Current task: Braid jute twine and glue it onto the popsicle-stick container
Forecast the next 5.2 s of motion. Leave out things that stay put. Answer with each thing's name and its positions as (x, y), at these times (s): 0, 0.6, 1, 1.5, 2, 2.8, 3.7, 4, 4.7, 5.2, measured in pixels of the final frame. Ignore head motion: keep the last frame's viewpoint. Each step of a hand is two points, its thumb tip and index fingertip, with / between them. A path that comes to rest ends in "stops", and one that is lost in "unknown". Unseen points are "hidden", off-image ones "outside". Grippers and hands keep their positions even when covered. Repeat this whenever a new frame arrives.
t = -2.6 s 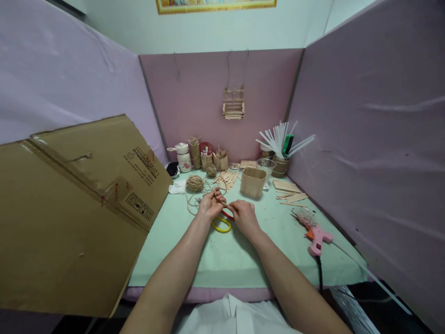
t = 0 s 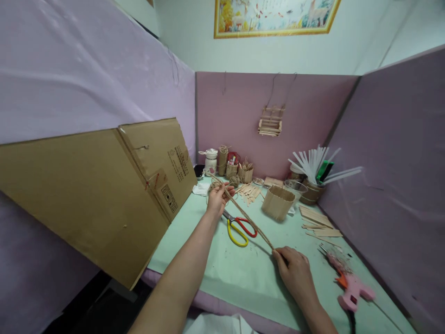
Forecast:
bunch of jute twine strands: (250, 222) (259, 221) (259, 216) (251, 234) (252, 238) (253, 238) (242, 237) (240, 238) (236, 241) (241, 244)
left hand: (224, 183)/(227, 183) (237, 196)/(238, 199) (251, 198)/(253, 202) (261, 211)/(260, 215) (265, 213)/(265, 217) (262, 211)/(259, 212) (259, 210)/(259, 212) (259, 213)/(257, 215) (260, 215)/(259, 216) (259, 211)/(259, 213)
right hand: (274, 250)/(273, 256) (280, 245)/(281, 255) (268, 218)/(268, 218) (266, 204)/(265, 203) (266, 204)/(264, 208) (268, 203)/(266, 206) (261, 208)/(261, 201) (262, 212)/(256, 208) (262, 208)/(261, 213) (262, 206)/(263, 212)

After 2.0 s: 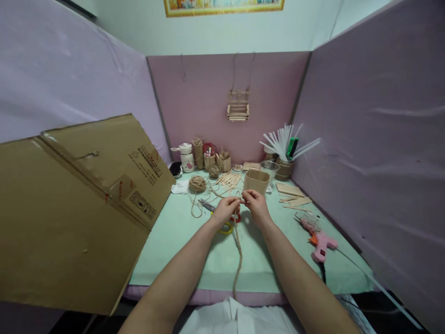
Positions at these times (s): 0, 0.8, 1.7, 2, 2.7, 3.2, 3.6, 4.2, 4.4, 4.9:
bunch of jute twine strands: (235, 225) (236, 225) (226, 227) (224, 229) (220, 232) (226, 234) (227, 233) stops

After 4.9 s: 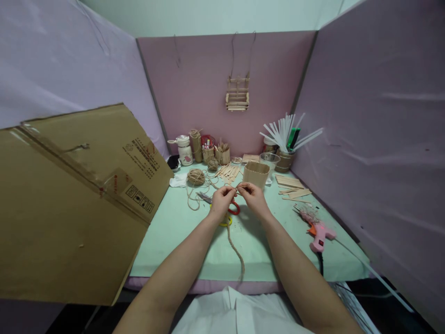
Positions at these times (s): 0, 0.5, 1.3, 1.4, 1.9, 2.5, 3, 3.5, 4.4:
left hand: (237, 189)/(236, 192) (235, 189)/(235, 193) (236, 189)/(238, 189) (236, 189)/(239, 189) (236, 189)/(238, 190) (241, 193)/(243, 196) (240, 193)/(243, 195) (249, 200)/(250, 203) (234, 190)/(237, 191)
right hand: (238, 187)/(238, 188) (237, 188)/(238, 190) (240, 187)/(237, 183) (240, 188)/(237, 188) (238, 187)/(239, 190) (243, 184)/(242, 187) (241, 186)/(240, 190) (253, 180)/(253, 187) (239, 188)/(238, 191)

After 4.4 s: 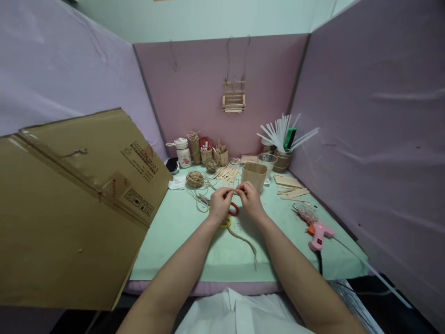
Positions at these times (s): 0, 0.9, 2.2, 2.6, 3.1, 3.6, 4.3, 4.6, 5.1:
left hand: (232, 191)/(236, 192) (236, 193)/(237, 197) (234, 191)/(234, 191) (233, 191)/(234, 191) (233, 192)/(233, 192) (233, 194)/(230, 196) (235, 193)/(235, 192) (236, 196)/(238, 199) (243, 201)/(243, 205)
right hand: (237, 189)/(237, 192) (237, 189)/(239, 189) (237, 190)/(236, 190) (237, 189)/(235, 191) (237, 191)/(236, 192) (233, 195)/(232, 196) (234, 191)/(236, 192) (234, 191)/(237, 194) (243, 186)/(246, 190)

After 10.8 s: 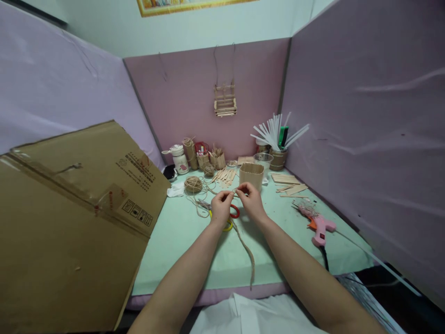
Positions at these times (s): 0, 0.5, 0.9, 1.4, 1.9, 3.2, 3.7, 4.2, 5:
left hand: (233, 193)/(234, 195) (233, 193)/(235, 195) (232, 193)/(230, 195) (235, 194)/(234, 195) (244, 203)/(244, 205) (241, 198)/(241, 199) (236, 194)/(234, 192) (238, 197)/(241, 197) (234, 194)/(234, 194)
right hand: (237, 189)/(238, 190) (234, 189)/(234, 191) (233, 191)/(233, 194) (234, 191)/(235, 192) (249, 184)/(250, 188) (242, 185)/(242, 193) (236, 190)/(237, 189) (237, 188)/(236, 192) (242, 193)/(237, 188)

